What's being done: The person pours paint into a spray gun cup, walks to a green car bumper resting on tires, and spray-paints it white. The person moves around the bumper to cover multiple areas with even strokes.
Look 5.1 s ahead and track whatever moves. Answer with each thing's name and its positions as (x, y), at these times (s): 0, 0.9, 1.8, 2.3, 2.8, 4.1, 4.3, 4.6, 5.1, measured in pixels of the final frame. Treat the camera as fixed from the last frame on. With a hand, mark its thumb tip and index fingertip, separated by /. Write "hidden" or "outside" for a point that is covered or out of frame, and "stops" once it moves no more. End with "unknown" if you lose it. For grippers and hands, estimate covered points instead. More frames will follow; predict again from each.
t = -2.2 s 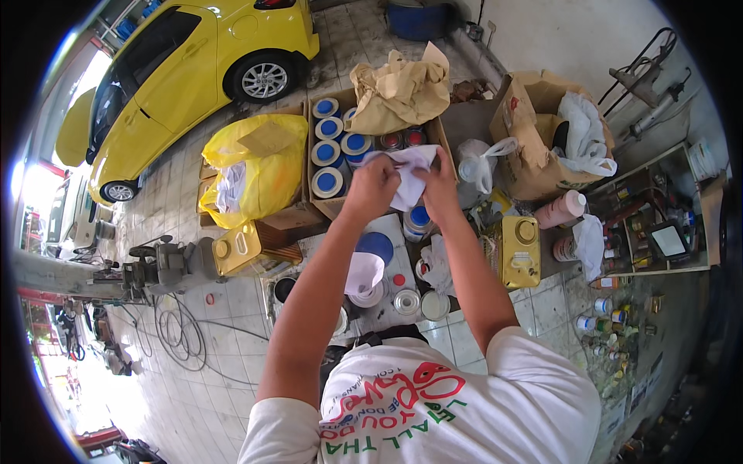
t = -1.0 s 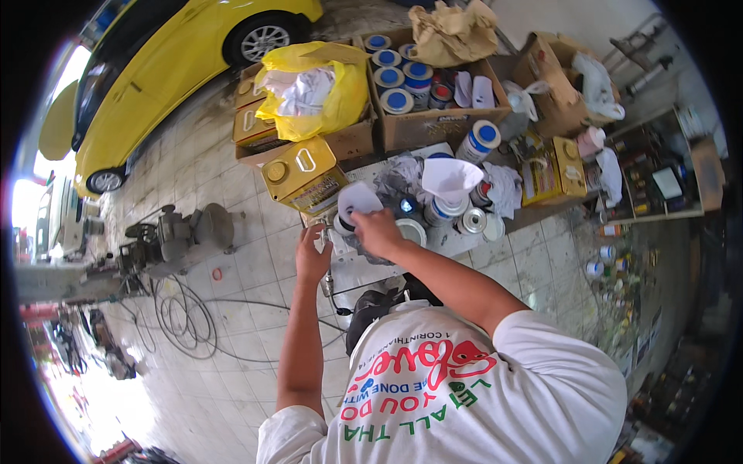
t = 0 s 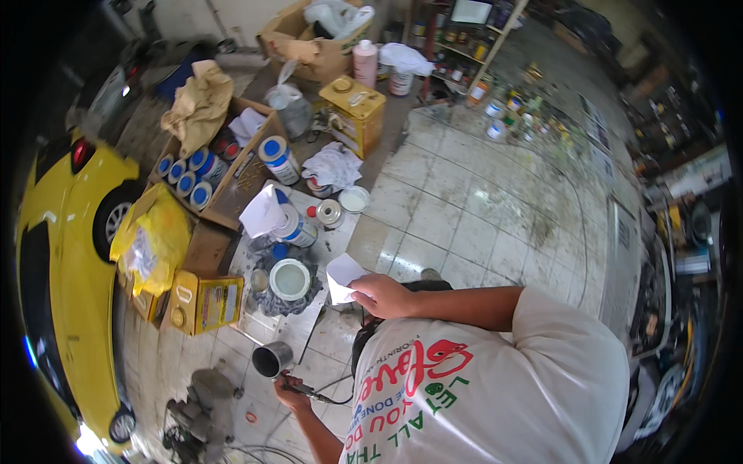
white paper cone paint strainer: (345, 277) (415, 247) (548, 144) (570, 115) (548, 122) (574, 145) (572, 166) (565, 211) (573, 261)
metal spray gun with cup: (276, 367) (388, 232) (557, 121) (596, 116) (595, 111) (584, 120) (570, 117) (557, 128) (513, 221)
long blue-grey air hose: (337, 401) (434, 312) (562, 171) (569, 130) (572, 118) (579, 151) (578, 156) (597, 206) (541, 308)
left hand: (278, 378)/(284, 372) (385, 246)/(391, 243) (555, 119)/(548, 122) (572, 120)/(567, 115) (549, 119)/(547, 126) (577, 146)/(572, 148) (579, 170)/(574, 173) (574, 220)/(567, 219) (584, 264)/(579, 274)
right hand: (356, 296)/(352, 291) (406, 296)/(393, 262) (556, 139)/(549, 145) (587, 115)/(581, 116) (588, 110)/(584, 108) (576, 122)/(578, 125) (571, 122)/(572, 125) (571, 154)/(562, 146) (545, 223)/(532, 224)

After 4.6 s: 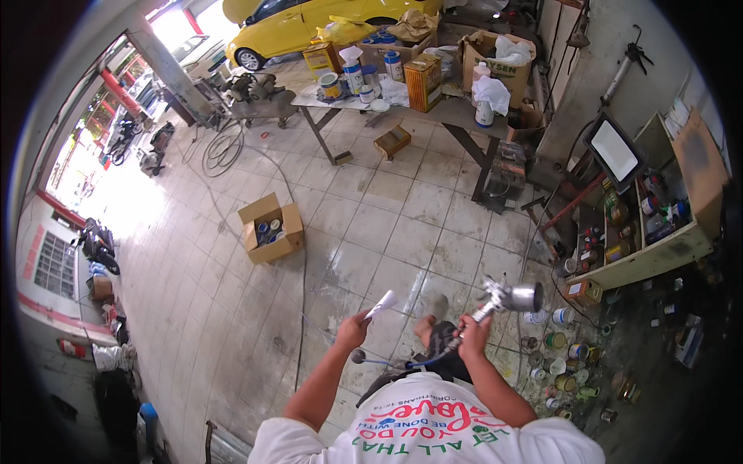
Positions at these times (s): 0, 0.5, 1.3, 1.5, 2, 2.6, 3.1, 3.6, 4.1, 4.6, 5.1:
white paper cone paint strainer: (382, 304) (283, 159) (278, 95) (280, 88) (299, 82) (316, 84) (324, 91) (311, 90) (308, 78) stops
metal spray gun with cup: (509, 298) (337, 144) (299, 135) (291, 129) (296, 113) (309, 108) stops
open paint can with blue, white and yellow label: (330, 85) (330, 85) (330, 85) (330, 85) (330, 85) (329, 86) (327, 72) (322, 72) (310, 59) stops
long blue-grey air hose: (383, 363) (267, 138) (250, 124) (260, 116) (274, 99) (272, 159) stops
left hand: (367, 317)/(371, 309) (278, 177)/(272, 161) (280, 107)/(279, 98) (284, 96)/(280, 91) (301, 90)/(299, 87) (309, 93)/(310, 88) (315, 99)/(318, 97) (303, 98)/(303, 92) (301, 87)/(301, 80) (302, 85)/(306, 66) (302, 85)/(306, 66)
right hand: (467, 316)/(480, 305) (332, 172)/(334, 163) (289, 135)/(293, 132) (282, 128)/(286, 125) (288, 114)/(298, 115) (321, 98)/(340, 89) (324, 85)/(338, 72) (317, 85)/(332, 73) (311, 73)/(321, 54) (310, 75)/(312, 56) (309, 74)/(307, 56)

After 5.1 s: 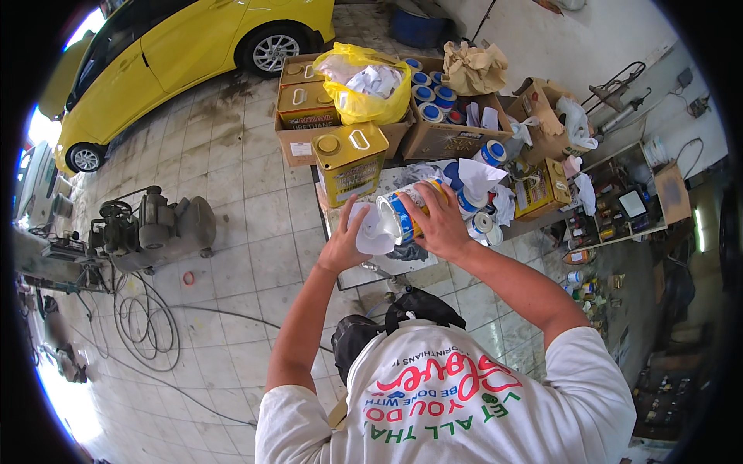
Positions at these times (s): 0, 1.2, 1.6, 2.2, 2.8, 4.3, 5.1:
white paper cone paint strainer: (371, 229) (371, 229) (371, 236) (371, 234) (370, 229) (354, 271) (371, 253)
metal spray gun with cup: (378, 270) (378, 270) (378, 270) (378, 270) (378, 270) (367, 305) (387, 286)
open paint can with blue, white and yellow label: (409, 211) (400, 204) (383, 205) (380, 207) (408, 209) (373, 221) (373, 221)
long blue-grey air hose: (238, 313) (238, 313) (238, 313) (238, 313) (238, 313) (269, 304) (278, 321)
left hand: (371, 250)/(369, 206) (370, 251)/(363, 208) (370, 251)/(354, 205) (370, 252)/(349, 204) (370, 250)/(352, 206) (382, 284)/(361, 244) (406, 279)/(384, 255)
right hand: (417, 237)/(403, 197) (412, 217)/(390, 201) (397, 221)/(374, 212) (393, 223)/(369, 215) (411, 234)/(428, 188) (363, 308)/(364, 298) (394, 296)/(394, 289)

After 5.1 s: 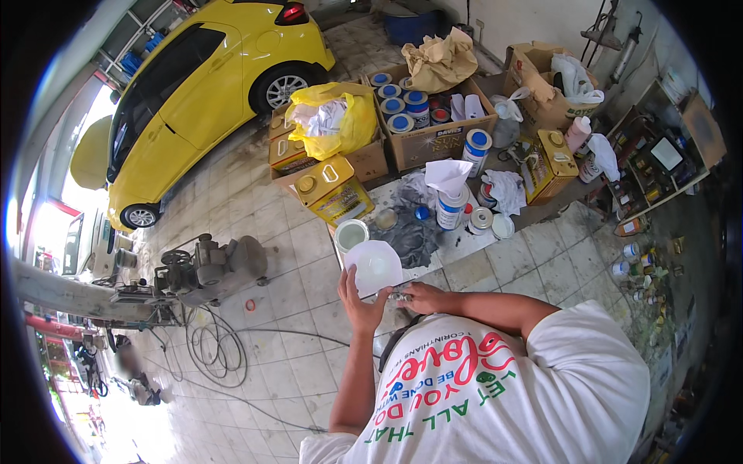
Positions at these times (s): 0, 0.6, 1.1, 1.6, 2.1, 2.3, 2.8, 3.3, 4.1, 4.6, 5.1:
white paper cone paint strainer: (374, 267) (371, 252) (366, 252) (362, 250) (348, 229) (350, 228) (349, 231) (345, 235) (345, 235) (345, 235) hidden
metal spray gun with cup: (394, 295) (385, 280) (383, 277) (380, 273) (375, 259) (377, 257) (392, 266) (404, 291) (393, 301) (311, 363) (267, 447)
round metal spray cup lid: (387, 218) (387, 218) (387, 218) (387, 218) (387, 218) (387, 218) (387, 218) (382, 239) (371, 285) (293, 376) (250, 436)
long blue-grey air hose: (296, 332) (298, 336) (294, 337) (286, 339) (268, 336) (266, 332) (268, 325) (281, 313) (391, 354) (305, 418) (317, 441)
left hand: (388, 288)/(361, 270) (358, 270)/(358, 266) (346, 267)/(349, 260) (340, 262)/(344, 257) (326, 238)/(331, 232) (327, 234)/(332, 227) (334, 239)/(333, 233) (395, 215)/(395, 208) (386, 293)/(363, 292) (293, 375)/(275, 383) (314, 458)/(317, 462)
right hand: (397, 304)/(402, 297) (394, 302)/(402, 291) (394, 304)/(399, 295) (388, 300)/(395, 295) (380, 290)/(393, 286) (380, 288)/(393, 286) (393, 298)/(405, 292) (410, 314)/(413, 308) (411, 315)/(411, 306) (348, 368)/(336, 367) (295, 445)/(288, 439)

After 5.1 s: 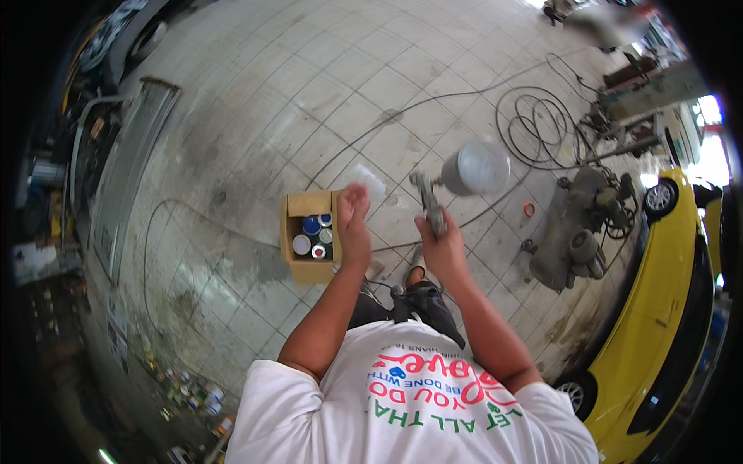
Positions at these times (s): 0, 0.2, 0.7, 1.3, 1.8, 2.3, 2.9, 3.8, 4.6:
metal spray gun with cup: (455, 177) (443, 113) (409, 90) outside outside outside outside outside outside
round metal spray cup lid: (484, 167) (479, 90) (431, 62) outside outside outside outside outside outside
long blue-grey air hose: (395, 246) (431, 255) (377, 254) (207, 92) outside outside outside (585, 19) (564, 35)
left hand: (383, 212)/(374, 188) (410, 277)/(414, 261) (304, 311)/(298, 321) (169, 95)/(137, 99) outside outside outside outside outside
right hand: (420, 224)/(432, 211) (412, 160)/(421, 148) (372, 133)/(388, 117) (316, 26)/(323, 17) outside outside outside outside (566, 35)/(564, 36)

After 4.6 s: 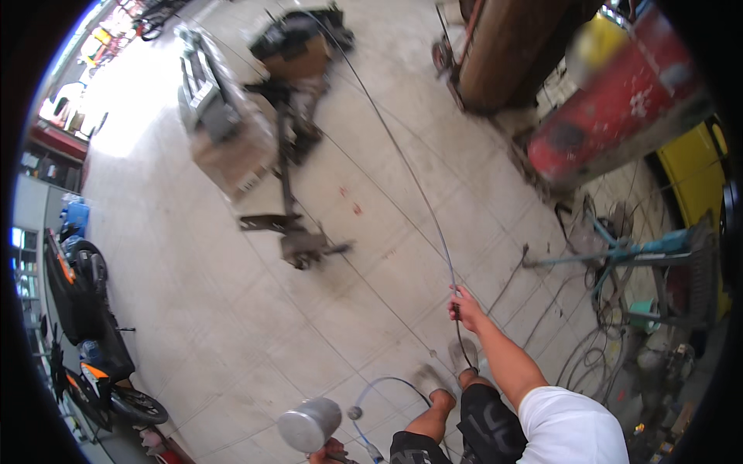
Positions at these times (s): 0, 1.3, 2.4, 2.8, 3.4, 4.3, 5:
metal spray gun with cup: (313, 432) (86, 391) (57, 183) (55, 188) (60, 185) (53, 182) (55, 173)
round metal spray cup lid: (301, 430) (80, 388) (58, 174) (54, 180) (61, 178) (53, 175) (54, 169)
long blue-grey air hose: (454, 290) hidden (62, 206) (97, 223) (115, 289) (130, 210) (130, 143)
left hand: (322, 436)/(327, 437) (88, 386)/(90, 387) (57, 194)/(55, 198) (55, 199)/(57, 198) (58, 197)/(56, 198) (54, 189)/(52, 198) (53, 174)/(57, 176)

